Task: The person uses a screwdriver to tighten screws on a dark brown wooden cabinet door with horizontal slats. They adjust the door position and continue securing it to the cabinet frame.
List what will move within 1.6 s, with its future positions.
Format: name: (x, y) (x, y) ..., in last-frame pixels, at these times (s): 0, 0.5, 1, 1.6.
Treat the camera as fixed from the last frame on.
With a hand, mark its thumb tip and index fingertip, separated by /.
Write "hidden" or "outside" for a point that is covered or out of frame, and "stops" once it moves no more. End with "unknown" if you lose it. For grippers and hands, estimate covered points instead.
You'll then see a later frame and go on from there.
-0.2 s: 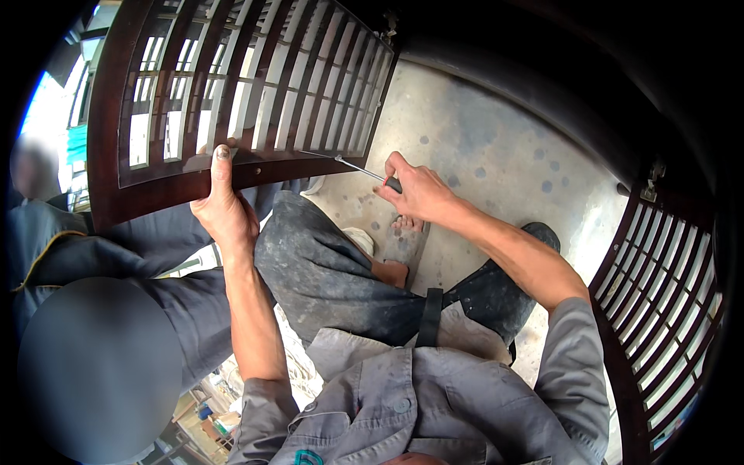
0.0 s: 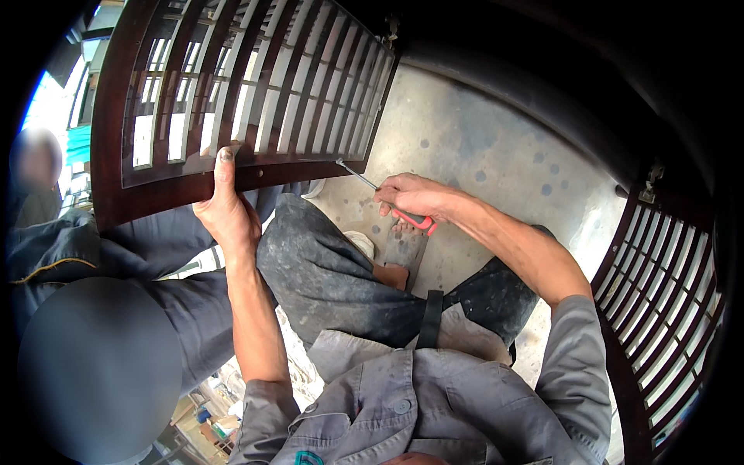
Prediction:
red and black screwdriver: (393, 202) (388, 204) (394, 197) (385, 183)
right hand: (380, 196)/(382, 203) (374, 199)/(374, 203) (372, 190)/(374, 195) (382, 188)/(382, 183)

